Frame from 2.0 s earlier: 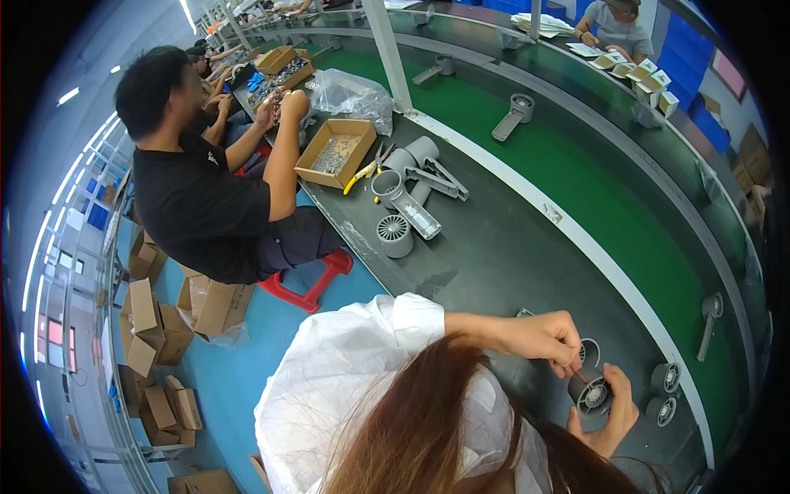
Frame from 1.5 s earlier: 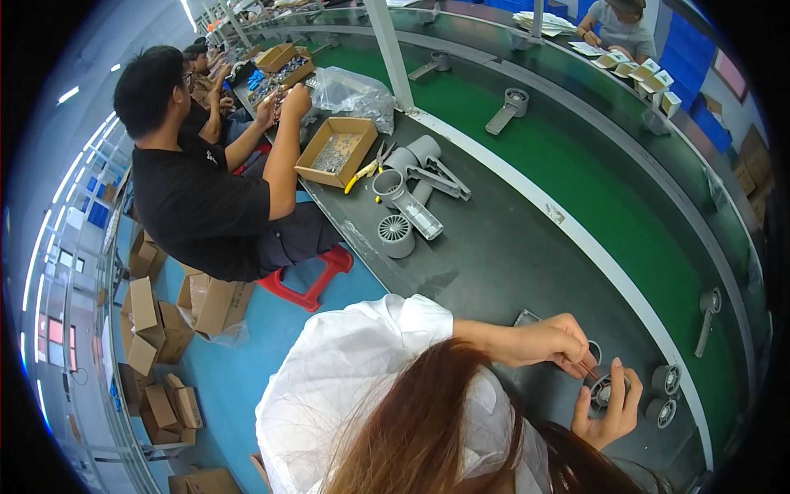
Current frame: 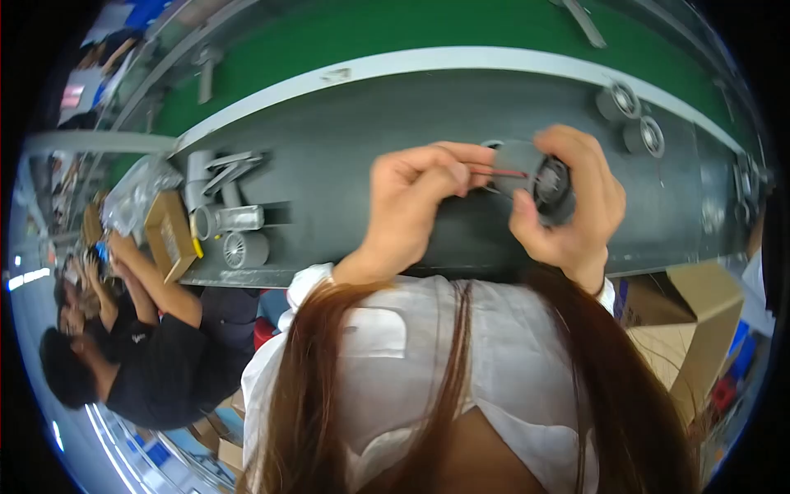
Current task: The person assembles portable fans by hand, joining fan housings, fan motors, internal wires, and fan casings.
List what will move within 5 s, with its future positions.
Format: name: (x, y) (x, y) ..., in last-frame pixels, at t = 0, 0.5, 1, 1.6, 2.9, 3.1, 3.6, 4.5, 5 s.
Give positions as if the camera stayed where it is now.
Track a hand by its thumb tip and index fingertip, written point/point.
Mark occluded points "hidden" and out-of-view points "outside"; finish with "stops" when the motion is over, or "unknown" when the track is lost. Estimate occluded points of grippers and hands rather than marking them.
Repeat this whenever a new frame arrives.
gray fan motor with red wire: (533, 180) (537, 199) (542, 197) (545, 199) (535, 213) (568, 186) (546, 174) (506, 168) (509, 178)
gray fan casing with handle: (490, 154) (490, 154) (490, 154) (490, 154) (490, 154) (490, 154) (483, 180) (480, 174) (490, 179)
left hand: (455, 169)/(475, 177) (465, 187)/(471, 205) (463, 178)/(478, 196) (463, 184)/(480, 195) (476, 200)/(463, 210) (475, 187)/(459, 193) (456, 206)/(456, 175) (467, 193)/(467, 173) (483, 195)/(481, 181)
right hand: (512, 180)/(537, 140) (523, 208)/(542, 161) (500, 215)/(547, 183) (503, 228)/(544, 200) (504, 223)/(530, 212) (540, 195)/(563, 185) (525, 185)/(540, 175) (493, 185)/(502, 170) (497, 195)/(506, 178)

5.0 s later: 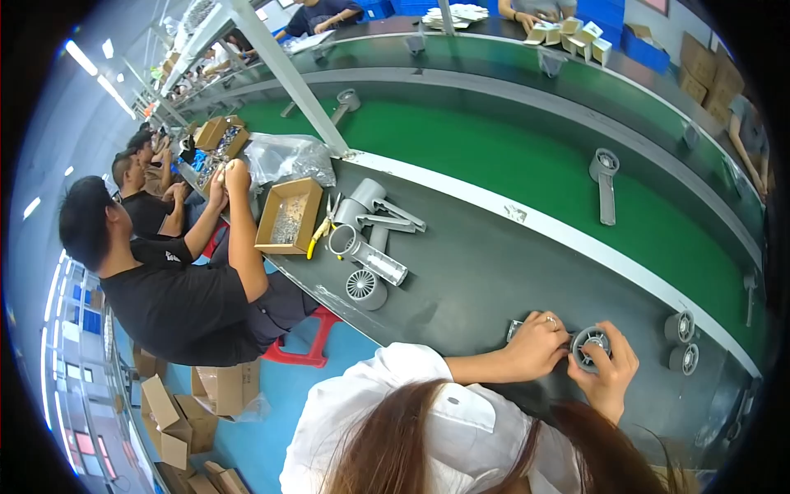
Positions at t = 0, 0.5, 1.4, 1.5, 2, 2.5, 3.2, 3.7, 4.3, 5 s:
gray fan motor with red wire: (591, 348) (591, 349) (590, 349) (594, 354) (581, 346) (575, 343) (573, 339) (577, 340) (589, 366) (581, 384)
left hand: (561, 352)/(565, 341) (557, 353)/(558, 349) (553, 356)/(556, 345) (557, 360)/(558, 350) (543, 350)/(548, 342) (533, 350)/(543, 336) (538, 341)/(548, 331) (538, 339)/(536, 335) (556, 358)/(560, 349) (551, 367)/(554, 360)
right hand: (576, 357)/(591, 348) (575, 358)/(588, 350) (573, 363)/(587, 353) (576, 368)/(593, 359) (563, 358)/(580, 355) (556, 352)/(571, 354) (552, 345)/(569, 348) (553, 352)/(569, 349) (565, 379)/(586, 373) (561, 396)/(606, 369)

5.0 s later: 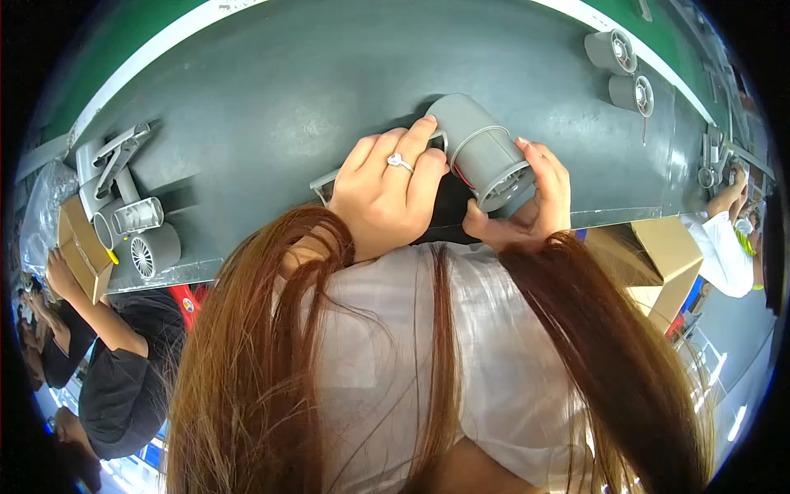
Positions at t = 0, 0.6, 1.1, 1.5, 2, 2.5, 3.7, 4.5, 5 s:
gray fan motor with red wire: (496, 173) (460, 141) (453, 125) (444, 131) (441, 129) (440, 130) (461, 141) (485, 202) (478, 202)
gray fan casing with handle: (442, 136) hidden hidden hidden hidden hidden (414, 144) (445, 159) (435, 171)
left hand: (431, 165)/(427, 155) (398, 156)/(402, 141) (387, 147)/(390, 134) (389, 150)/(391, 133) (394, 143)/(390, 133) (383, 140)/(373, 136) (412, 163)/(398, 149) (401, 184)/(398, 186) (407, 194)/(404, 197)
right hand: (473, 196)/(530, 140) (442, 166)/(478, 98) (408, 152)/(446, 87) (402, 155)/(444, 92) (395, 158)/(441, 91) (397, 155)/(436, 95) (414, 164)/(462, 91) (429, 215)/(495, 166) (430, 219)/(499, 161)

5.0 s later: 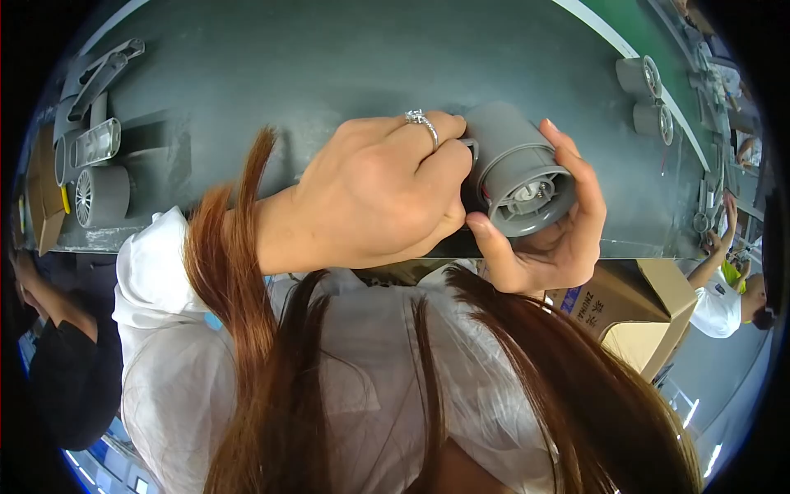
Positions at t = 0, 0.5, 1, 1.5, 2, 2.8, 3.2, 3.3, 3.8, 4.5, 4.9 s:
gray fan motor with red wire: (526, 191) (502, 147) (490, 153) (491, 170) (482, 191) (493, 204) (498, 188) (498, 182) outside hidden hidden
gray fan casing with handle: (476, 146) (447, 151) (444, 190) (444, 185) (404, 198) (540, 288) (573, 236) (571, 224) outside hidden hidden
left hand: (433, 173)/(434, 171) (422, 156)/(398, 163) (417, 166)/(390, 176) (409, 186)/(374, 180) (375, 207)/(363, 201) (371, 202)/(364, 203) (369, 194)/(355, 190) (367, 194)/(354, 188) outside (295, 83)/(274, 51) (128, 142)/(123, 95)
right hand: (460, 209)/(555, 144) (461, 171)/(513, 98) (500, 182)/(496, 83) (494, 205)/(503, 108) (457, 220)/(487, 141) (451, 215)/(485, 144) (439, 210)/(489, 132) (440, 209)/(490, 130) (449, 186)/(503, 124) (453, 203)/(476, 161) (460, 198)/(480, 156)

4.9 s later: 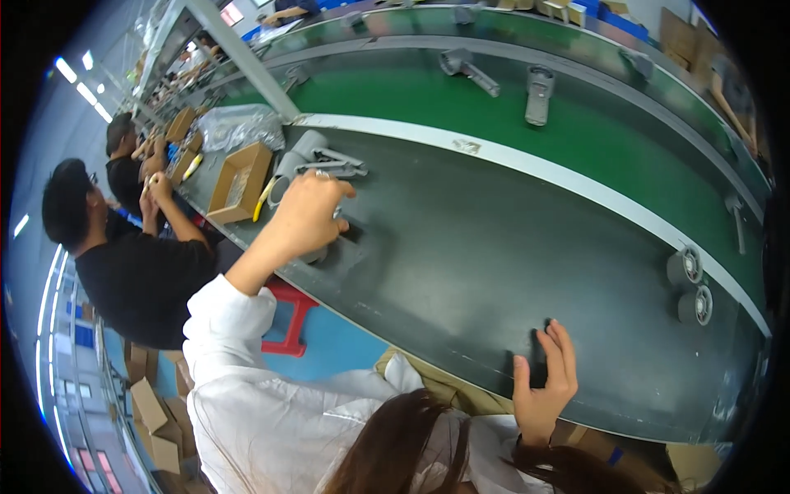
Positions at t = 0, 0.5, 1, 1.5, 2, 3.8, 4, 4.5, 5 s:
gray fan casing with handle: (283, 194) (310, 196) (376, 159) (540, 287) (533, 292) (532, 299) (540, 295) stops
gray fan motor with red wire: (685, 267) (685, 267) (685, 267) (685, 267) (686, 265) (609, 275) (616, 277) (570, 312) (563, 324)
left hand: (343, 223)/(353, 193) (339, 221)/(344, 195) (332, 135)/(333, 123) (502, 284)/(511, 272) (482, 289)/(494, 287) (510, 315)/(536, 275) (520, 318)/(551, 259) (530, 306)/(539, 281) (523, 288)/(518, 298)
right hand: (522, 361)/(544, 335) (532, 360)/(545, 336) (532, 360)/(549, 337) (648, 339)/(663, 325) (675, 267)/(702, 246) (604, 292)/(620, 244) (605, 295)/(633, 244) (568, 329)/(587, 280) (542, 351)/(572, 287)

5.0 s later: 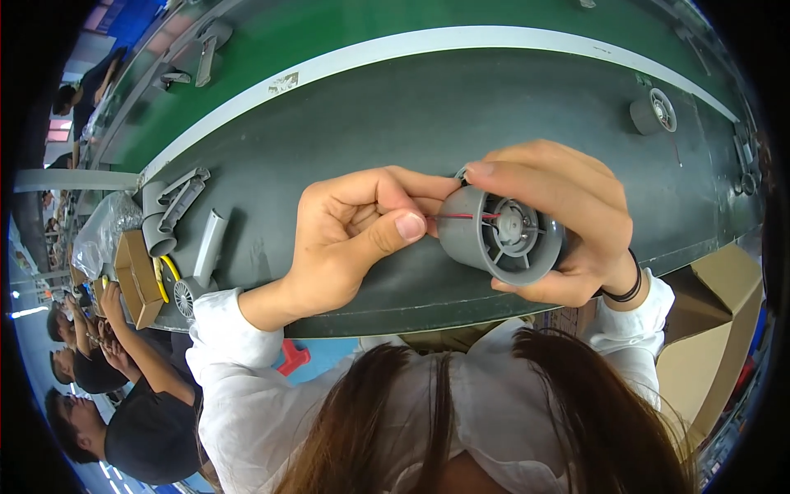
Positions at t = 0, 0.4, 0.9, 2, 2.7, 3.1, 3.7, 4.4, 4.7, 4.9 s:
gray fan casing with handle: (464, 177) (464, 177) (464, 177) (464, 177) (464, 177) (464, 177) (449, 209) (466, 205) (470, 209) (469, 216)
gray fan motor with red wire: (500, 232) (504, 231) (500, 226) (498, 253) (499, 267) (478, 259) (500, 258) (496, 220) (486, 213) (483, 213)
left hand: (416, 215)/(420, 229) (414, 212)/(415, 231) (419, 218)/(424, 234) (436, 228)/(426, 244) (434, 235)/(435, 254) (420, 238)/(413, 253) (441, 245)/(429, 223) (432, 228)/(437, 192) (442, 230)/(445, 196) (453, 230)/(451, 204)
right hand: (492, 278)/(482, 177) (495, 287)/(501, 225) (499, 291)/(509, 223) (493, 314)/(494, 252) (498, 312)/(516, 213) (503, 274)/(458, 251) (519, 295)/(501, 227) (523, 230)/(488, 164) (515, 228)/(478, 162) (508, 235)/(476, 162)

